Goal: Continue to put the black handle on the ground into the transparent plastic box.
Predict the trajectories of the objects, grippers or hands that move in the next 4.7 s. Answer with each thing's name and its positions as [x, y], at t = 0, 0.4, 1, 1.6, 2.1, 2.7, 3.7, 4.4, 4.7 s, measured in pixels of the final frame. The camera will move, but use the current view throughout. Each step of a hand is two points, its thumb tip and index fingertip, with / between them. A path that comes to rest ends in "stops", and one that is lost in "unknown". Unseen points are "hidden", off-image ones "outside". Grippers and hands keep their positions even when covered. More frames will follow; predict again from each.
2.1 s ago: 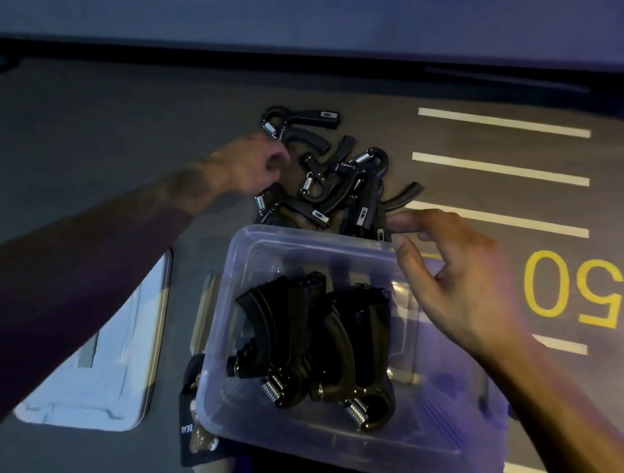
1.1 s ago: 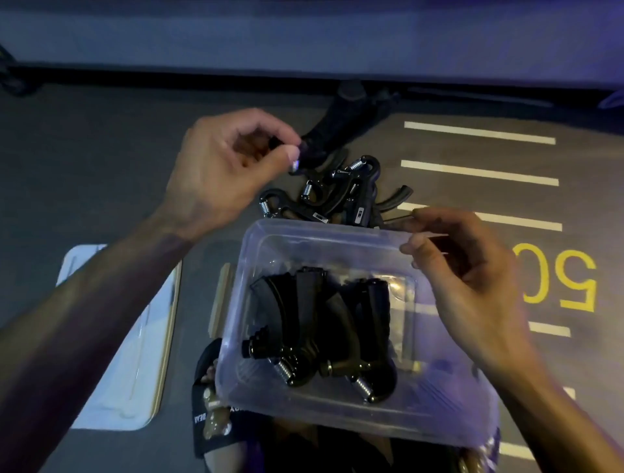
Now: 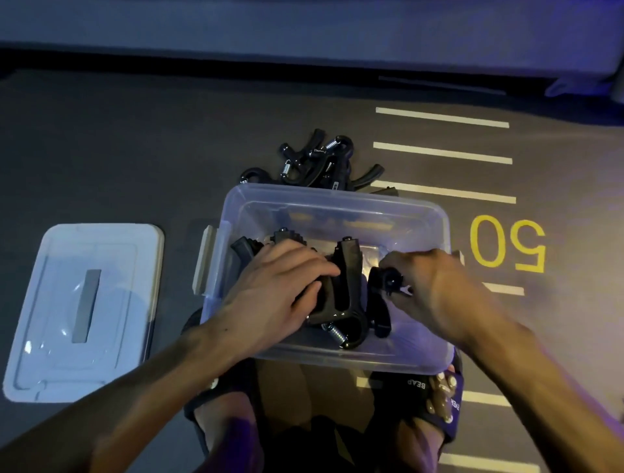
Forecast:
black hand gripper: [380, 295] [379, 308] [374, 308] [372, 319] stops
black hand gripper: [369, 181] [369, 181] [369, 181] [369, 181] [367, 187] [374, 189] [440, 263] [392, 312] [390, 314]
left hand: [317, 282]/[332, 267] [317, 290]/[333, 281] [317, 293]/[332, 284] [311, 285]/[330, 278] [312, 256]/[324, 241] [321, 259]/[331, 246] [378, 314]/[374, 284] [372, 295]/[375, 254] [373, 310]/[375, 260]
right hand: [393, 294]/[384, 278] [383, 309]/[372, 287] [373, 317]/[367, 290] [389, 282]/[367, 270] [390, 200]/[383, 189] [389, 200]/[384, 191] [433, 224]/[448, 228] [385, 273]/[394, 267] [384, 282]/[392, 283]

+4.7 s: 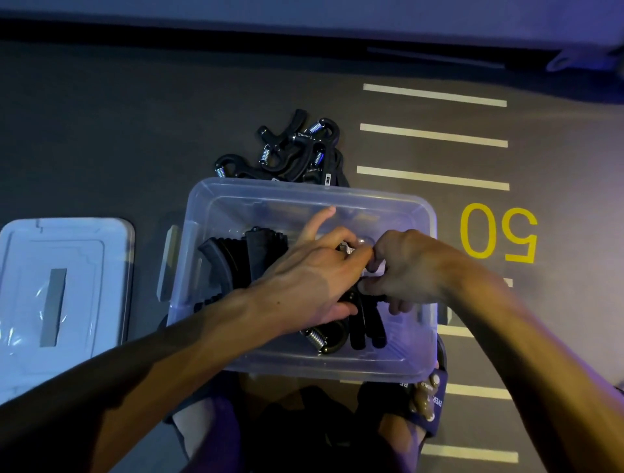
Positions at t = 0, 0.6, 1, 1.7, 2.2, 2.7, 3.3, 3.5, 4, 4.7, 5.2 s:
black hand gripper: [320, 151] [320, 151] [320, 151] [328, 162] [401, 147] [404, 268] [389, 299] [389, 300] [389, 309] [389, 314] [387, 314]
left hand: [354, 313]/[356, 260] [357, 313]/[361, 262] [302, 230]/[302, 205] [301, 227]/[304, 201] [347, 295]/[344, 268] [372, 323]/[360, 284] [368, 303]/[358, 278] [369, 301]/[361, 275] [372, 303]/[360, 281] [378, 302]/[374, 275] [371, 316]/[363, 289]
right hand: [365, 285]/[374, 285] [376, 276]/[368, 269] [351, 152]/[338, 153] [329, 183]/[330, 174] [433, 123]/[416, 113] [423, 277]/[404, 242] [394, 297]/[398, 281] [388, 292]/[388, 273] [399, 331]/[397, 296] [389, 319]/[388, 296] [384, 321]/[380, 291]

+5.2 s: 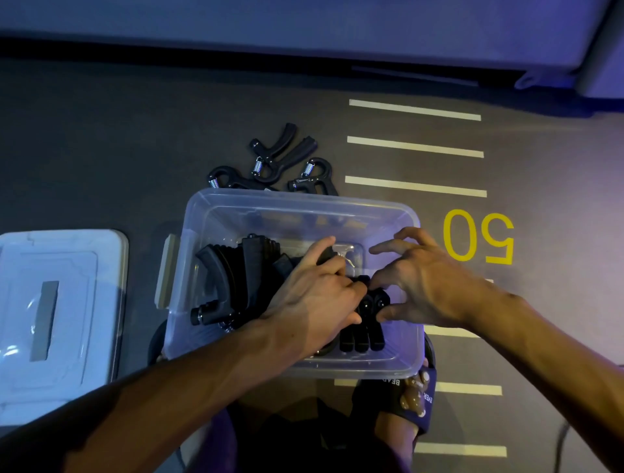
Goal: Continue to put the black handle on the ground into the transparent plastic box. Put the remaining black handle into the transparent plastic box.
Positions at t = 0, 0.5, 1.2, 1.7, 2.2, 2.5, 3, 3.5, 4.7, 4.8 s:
black hand gripper: [315, 178] [315, 178] [311, 179] [317, 163] [228, 169] [229, 211] [231, 223] [233, 226] [241, 219] [241, 218]
left hand: [363, 316]/[354, 292] [362, 312]/[352, 281] [222, 185]/[234, 183] [215, 182]/[229, 181] [178, 180]/[189, 180] [203, 219]/[207, 194] [214, 230]/[211, 211] [223, 218]/[218, 206] [219, 206]/[244, 214] [217, 206]/[245, 214]
right hand: [375, 320]/[370, 293] [376, 306]/[357, 269] [336, 203]/[322, 200] [334, 188]/[326, 171] [253, 183]/[259, 179] [247, 222]/[252, 212] [248, 211]/[266, 224] [242, 210]/[251, 201] [301, 156]/[287, 139] [301, 157]/[284, 134]

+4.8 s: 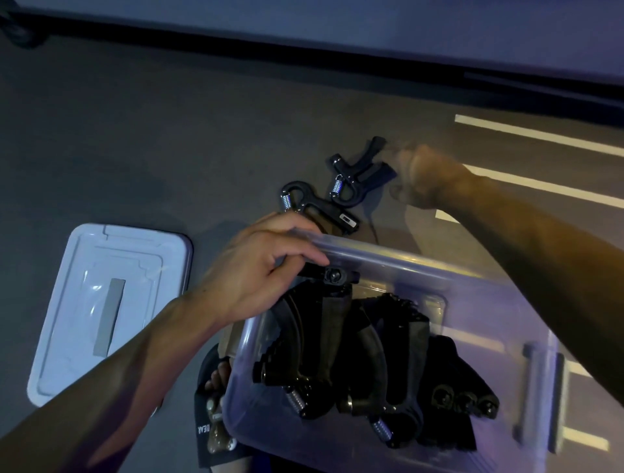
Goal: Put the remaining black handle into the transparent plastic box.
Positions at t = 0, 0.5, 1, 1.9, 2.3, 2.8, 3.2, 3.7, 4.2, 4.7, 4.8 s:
black hand gripper: [358, 174] [385, 172] [427, 192] [417, 325] [392, 303] [395, 300] [391, 306] [392, 304] [393, 299] stops
black hand gripper: [315, 205] [315, 205] [315, 205] [315, 205] [315, 205] [315, 205] [315, 205] [315, 205] [324, 212] [324, 192] [326, 155]
left hand: [300, 252]/[327, 262] [298, 252]/[324, 261] [291, 270]/[319, 268] [390, 324]/[379, 279] [381, 311]/[379, 286] [387, 305]/[384, 282] [381, 294]/[361, 305] [371, 297]/[382, 301] [306, 219]/[329, 186] [309, 209]/[320, 168] [323, 180]/[323, 130]
right hand: [393, 186]/[376, 155] [412, 202]/[414, 181] [446, 182]/[441, 163] [466, 329]/[433, 301] [424, 317]/[404, 300] [416, 313]/[402, 300] [402, 307]/[385, 297] [415, 303]/[369, 294] [444, 238]/[409, 241] [436, 228]/[414, 225] [443, 220]/[422, 206]

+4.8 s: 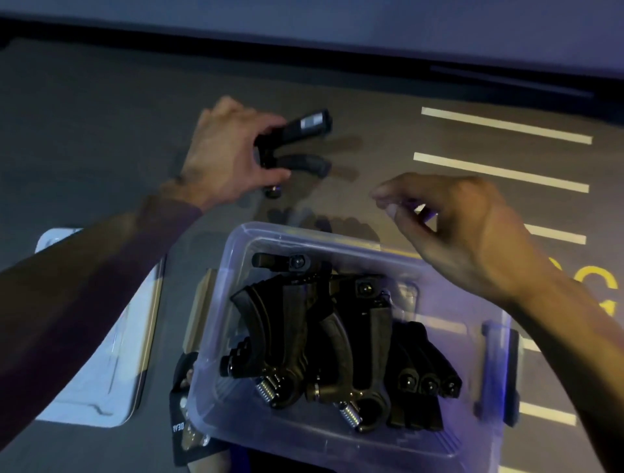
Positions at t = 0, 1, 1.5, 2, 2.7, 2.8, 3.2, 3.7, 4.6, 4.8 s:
black hand gripper: [288, 149] [502, 311] [470, 335] [455, 320] [421, 306] [421, 303] [410, 306] [404, 301] [414, 308] [415, 312]
left hand: [286, 173]/[285, 125] [412, 340]/[408, 328] unknown
right hand: [394, 206]/[374, 193] [509, 332]/[556, 316] [488, 357]/[539, 358] [465, 335]/[477, 307] [420, 319]/[432, 303] [424, 309]/[433, 302] [424, 316]/[440, 327] [406, 315]/[414, 322] [444, 344]/[419, 333] [453, 339]/[425, 337]

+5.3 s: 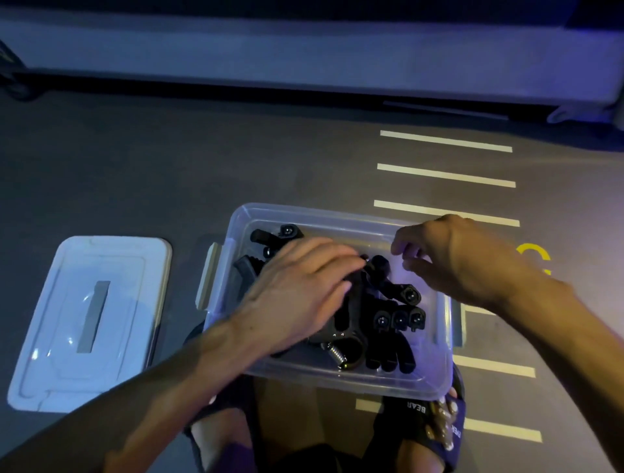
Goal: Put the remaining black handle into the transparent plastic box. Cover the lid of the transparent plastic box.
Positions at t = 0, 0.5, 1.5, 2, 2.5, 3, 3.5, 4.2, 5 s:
white box lid with gray handle: [94, 317] [94, 317] [94, 317] [95, 320] [109, 321] [128, 163] [333, 180] [338, 185] [339, 188]
transparent plastic box: [333, 300] [331, 298] [336, 192] stops
left hand: [347, 283]/[357, 255] [308, 383]/[317, 299] [194, 269]/[175, 233] [108, 311]/[91, 308] [106, 324]/[95, 335] [118, 188]/[95, 183] [310, 180]/[304, 167] [317, 184]/[310, 145] [285, 158]/[222, 140]
right hand: [407, 259]/[393, 252] [438, 272]/[411, 241] [290, 247]/[281, 219] [297, 271]/[277, 234] [297, 271]/[279, 231] [290, 248]/[274, 215] [415, 173]/[437, 146] [418, 142]/[424, 128] [413, 153]/[443, 161]

